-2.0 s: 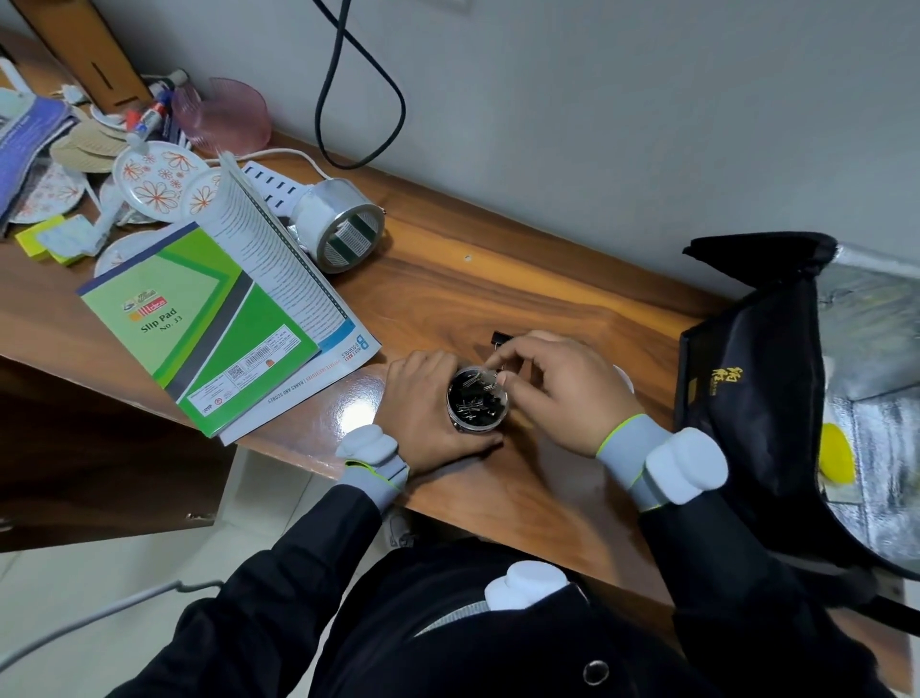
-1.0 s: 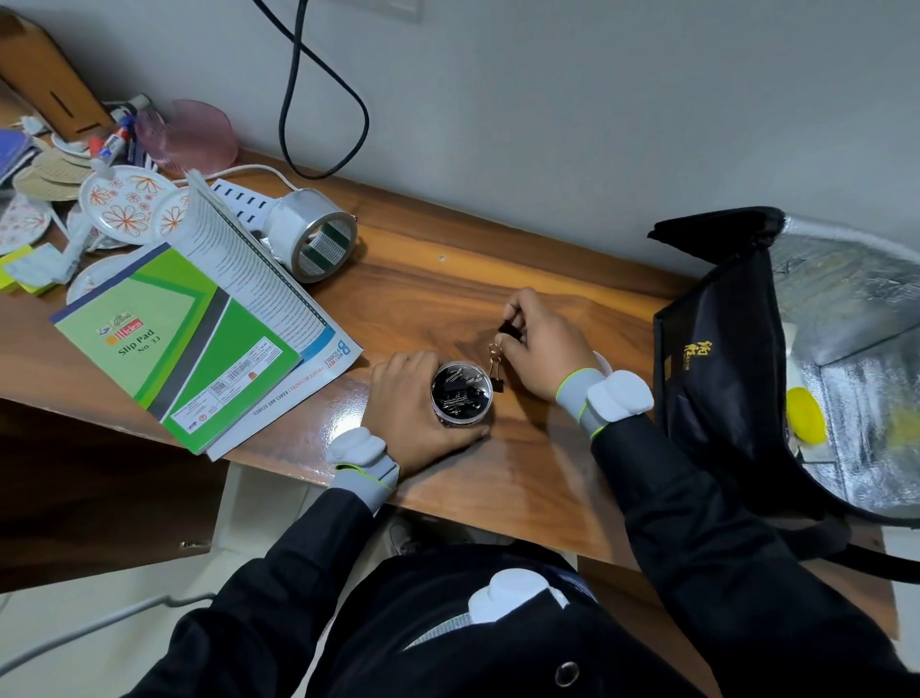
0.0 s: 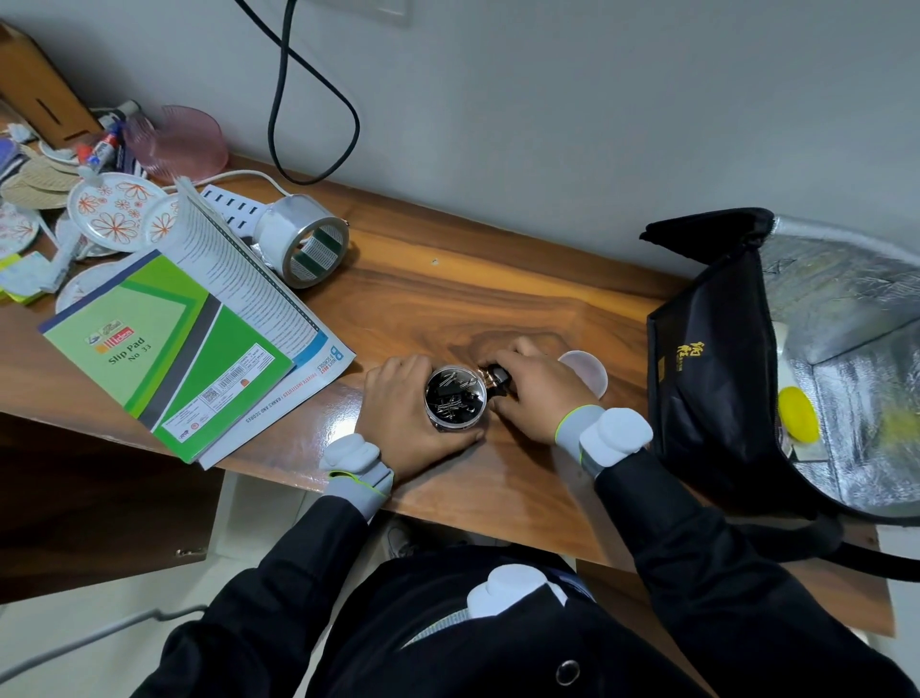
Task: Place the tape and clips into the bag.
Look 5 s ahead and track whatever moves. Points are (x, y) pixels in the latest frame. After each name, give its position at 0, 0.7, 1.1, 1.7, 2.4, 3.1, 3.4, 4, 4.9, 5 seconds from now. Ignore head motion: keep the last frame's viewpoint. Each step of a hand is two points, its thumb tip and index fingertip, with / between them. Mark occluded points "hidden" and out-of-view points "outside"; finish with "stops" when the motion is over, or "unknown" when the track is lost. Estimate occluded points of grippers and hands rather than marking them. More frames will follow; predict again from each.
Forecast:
small clear round clip container: (454, 397) (458, 398) (453, 401) (464, 384) (481, 373) (476, 375) (481, 375) (479, 370) (784, 315) (873, 348)
translucent round lid: (582, 374) (582, 374) (582, 374) (574, 369) (542, 347) (479, 363) (484, 364) (482, 363) (821, 315) (909, 349)
black binder clips: (496, 379) (491, 346) (463, 379) hidden hidden hidden hidden hidden hidden hidden
left hand: (486, 433)/(440, 387) (487, 433)/(441, 386) (486, 425)/(441, 385) (502, 419)/(473, 358) (515, 405)/(485, 342) (496, 389)/(475, 353) (498, 392)/(477, 358) (493, 388)/(473, 360) (838, 353)/(854, 287) (917, 392)/(912, 321)
right hand: (494, 400)/(479, 362) (496, 350)/(498, 347) (459, 387)/(447, 373) (551, 377)/(548, 347) (519, 364)/(525, 318) (461, 386)/(472, 336) (458, 386)/(485, 344) (452, 380)/(487, 345) (812, 337)/(866, 271) (892, 359)/outside

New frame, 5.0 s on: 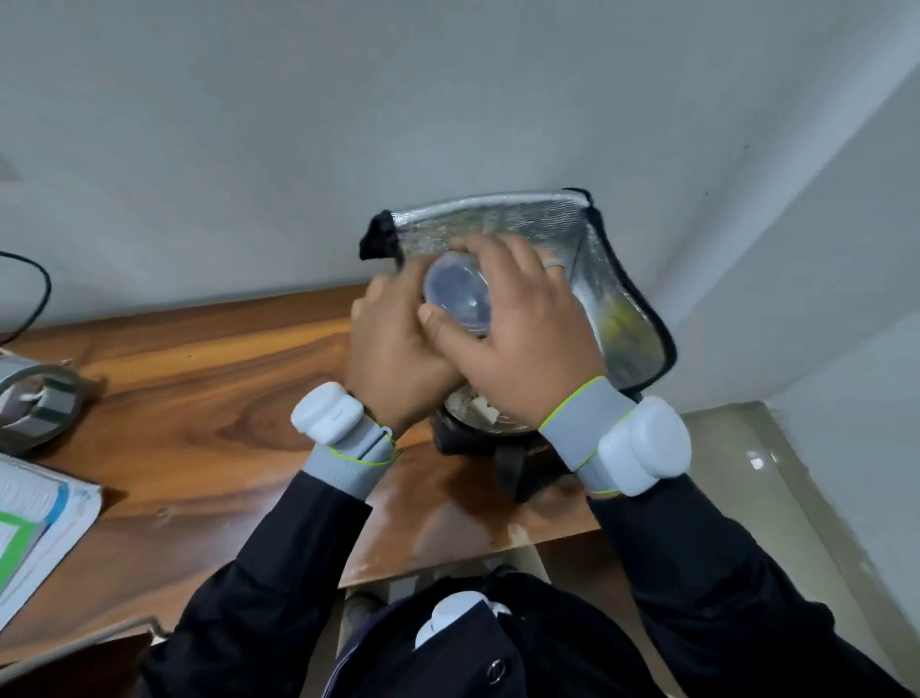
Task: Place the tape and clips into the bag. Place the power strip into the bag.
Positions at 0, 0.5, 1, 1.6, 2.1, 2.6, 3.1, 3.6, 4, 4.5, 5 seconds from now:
small clear round clip container: (459, 296) (486, 356) (512, 411) stops
translucent round lid: (459, 291) (488, 355) (513, 411) stops
silver tape roll: (32, 403) (32, 403) (32, 403) (0, 407) (65, 403) (223, 340) (476, 259) (489, 345) stops
left hand: (476, 323)/(461, 265) (451, 359)/(448, 308) (225, 383)/(213, 351) outside (47, 438)/outside (173, 361)/(172, 316) (438, 269)/(443, 221) (428, 316)/(422, 273) (306, 354)/(304, 317) (48, 446)/(38, 407) (10, 445)/outside
right hand: (429, 309)/(459, 250) (437, 345)/(434, 305) (190, 382)/(186, 345) outside (75, 395)/(37, 367) (233, 345)/(236, 307) (497, 268)/(516, 240) (460, 297)/(466, 276) (282, 333)/(291, 314) (16, 429)/(20, 400) outside

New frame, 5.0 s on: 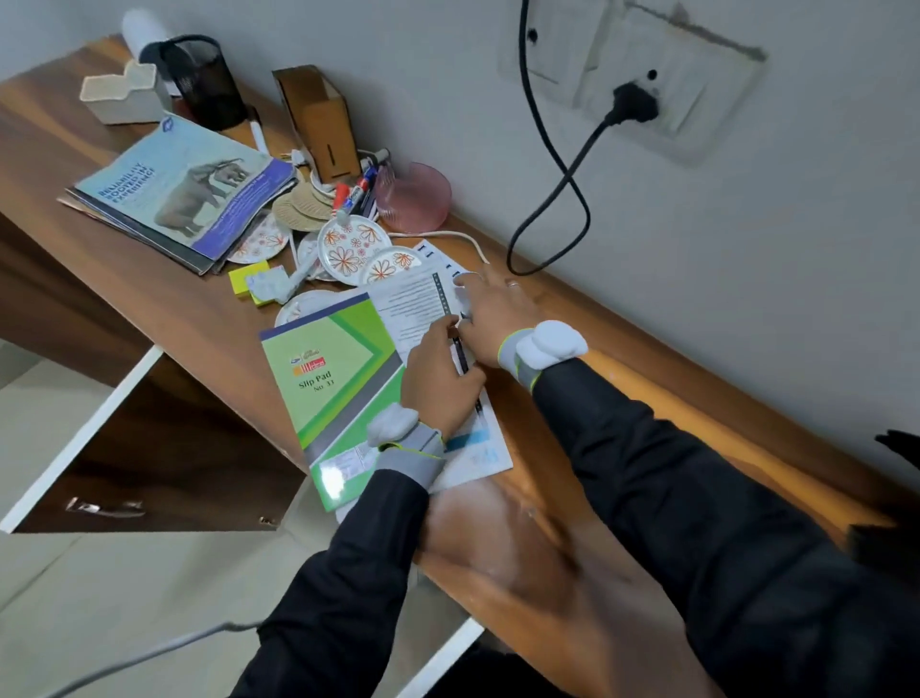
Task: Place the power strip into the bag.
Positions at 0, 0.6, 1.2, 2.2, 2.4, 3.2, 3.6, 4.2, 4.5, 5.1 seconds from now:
white USB power strip with cord: (448, 273) (521, 338) (695, 505) outside outside outside outside outside outside outside
white coaster with orange flowers: (354, 249) (354, 249) (354, 249) (354, 249) (601, 375) (618, 391) stops
left hand: (479, 366)/(456, 319) (491, 355)/(479, 318) (551, 426)/(539, 358) (547, 391)/(544, 350) (556, 397)/(553, 379) (588, 439)/(592, 415) (594, 420)/(598, 402) (586, 408)/(577, 383) (577, 413)/(581, 388) (628, 474)/(615, 465)
right hand: (470, 319)/(461, 281) (527, 378)/(531, 343) (655, 517)/(670, 476) (637, 532)/(652, 468) (614, 459)/(628, 396) (603, 467)/(605, 465) (632, 499)/(641, 505) (688, 495)/(737, 525) (679, 481)/(687, 503) (669, 573)/(694, 532)

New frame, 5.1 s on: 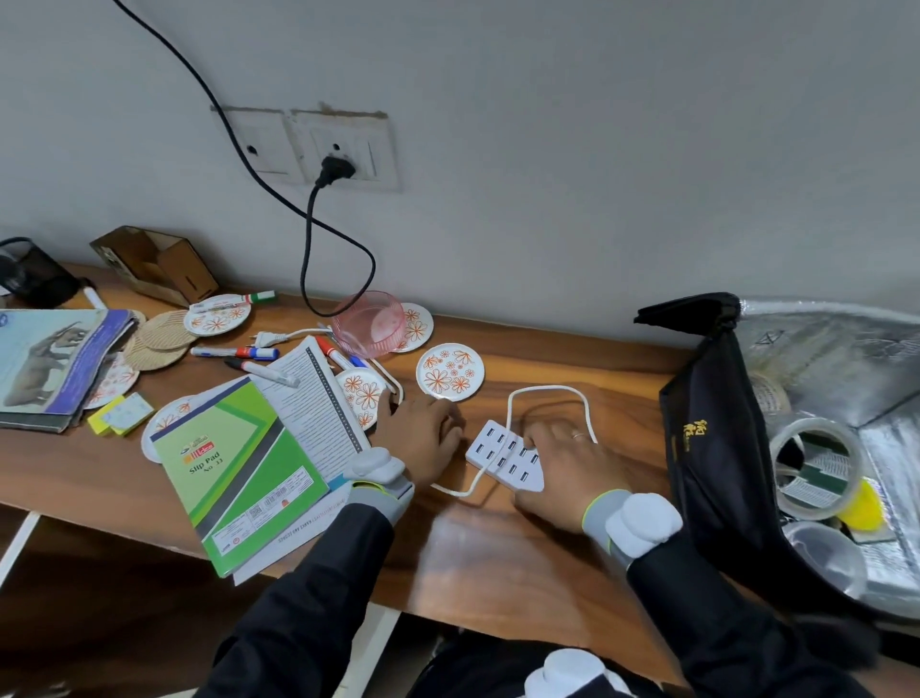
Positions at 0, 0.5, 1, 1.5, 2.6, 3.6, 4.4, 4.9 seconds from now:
white USB power strip with cord: (517, 462) (618, 471) (749, 521) (771, 473) (618, 239) hidden hidden hidden
left hand: (463, 426)/(459, 425) (474, 451)/(486, 446) (574, 407)/(573, 405) (527, 396)/(524, 347) (393, 177)/(389, 98) (158, 148)/(178, 84) outside unknown
right hand: (521, 486)/(529, 447) (544, 466)/(553, 428) (528, 446)/(517, 427) (546, 374)/(539, 336) (528, 252)/(495, 138) outside unknown

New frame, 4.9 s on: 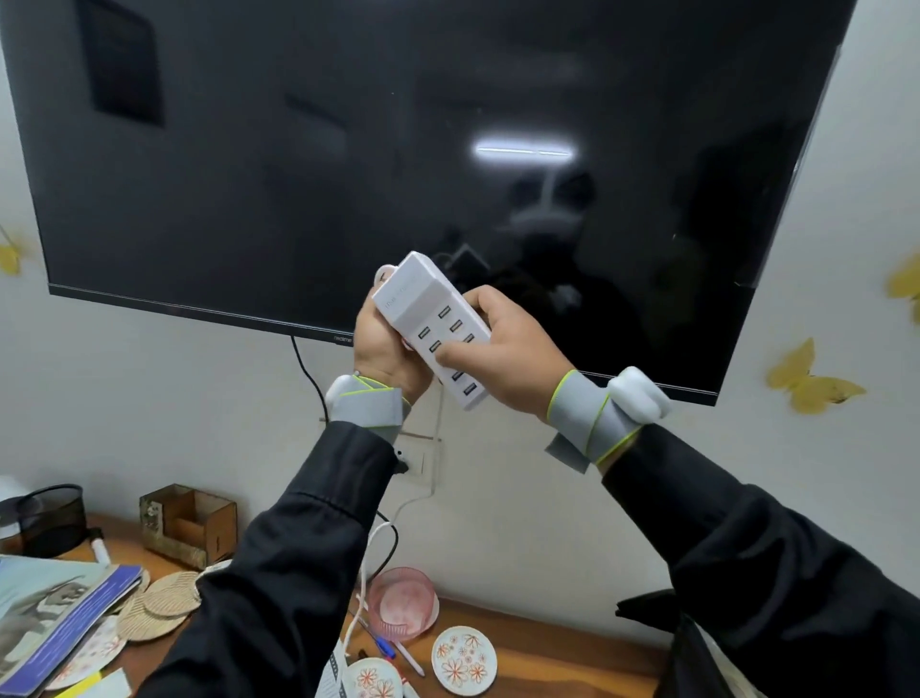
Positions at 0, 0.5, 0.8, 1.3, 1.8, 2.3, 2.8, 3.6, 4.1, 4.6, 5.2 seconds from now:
white USB power strip with cord: (436, 328) (386, 303) (409, 338) (438, 371) (444, 346) (467, 352) (473, 393) (474, 348) (513, 371) (488, 409) (523, 378)
left hand: (408, 271)/(406, 300) (447, 377)/(453, 358) (459, 360)/(444, 371) (456, 335)/(433, 345) (454, 373)/(448, 375) (477, 386)/(459, 399) (479, 350)/(468, 359) (495, 405)/(505, 421) (517, 377)/(489, 377) (482, 373)/(490, 380) (518, 439)/(506, 450)
right hand: (439, 355)/(454, 328) (420, 332)/(409, 297) (462, 333)/(431, 318) (477, 355)/(447, 340) (464, 362)/(460, 331) (498, 359)/(501, 338) (497, 388)/(483, 358) (500, 362)/(497, 331) (522, 379)/(512, 363) (506, 411)/(498, 379) (547, 389)/(550, 365)

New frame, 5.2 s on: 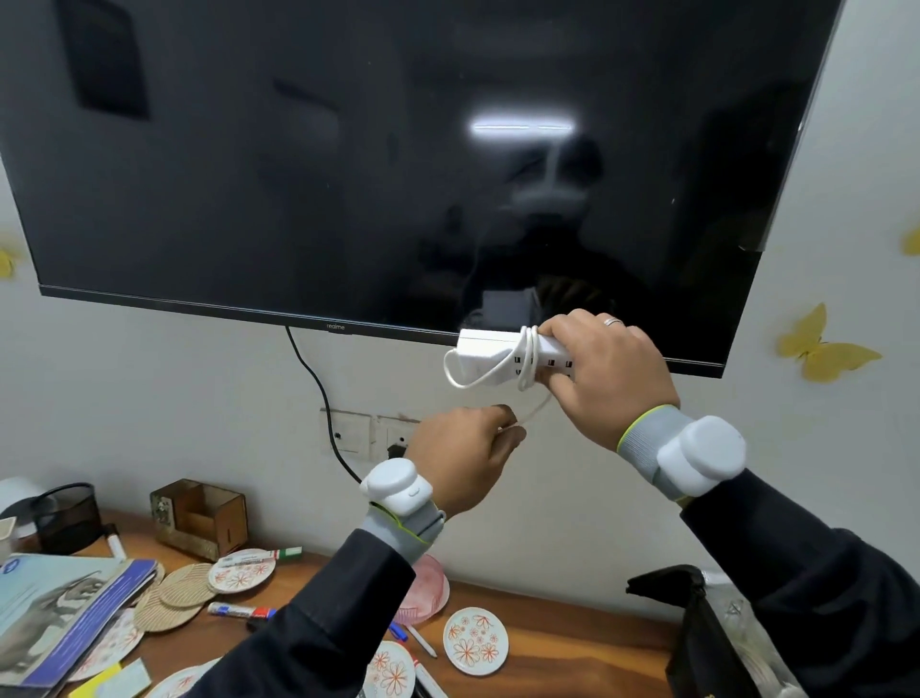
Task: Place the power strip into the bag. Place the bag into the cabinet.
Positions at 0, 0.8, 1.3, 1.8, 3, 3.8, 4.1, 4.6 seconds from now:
white USB power strip with cord: (513, 355) (519, 436) (583, 439) (744, 553) outside outside outside hidden
left hand: (515, 419)/(504, 432) (515, 376)/(531, 391) (568, 497)/(591, 500) (781, 557)/(795, 604) (869, 683)/(816, 688) (645, 572)/(648, 570) (496, 627)/(500, 626) outside/(315, 697)
right hand: (543, 367)/(546, 342) (540, 436)/(534, 408) (598, 464)/(620, 454) (785, 625)/(788, 583) outside/(872, 695) (644, 605)/(642, 580) (499, 667)/(490, 636) outside

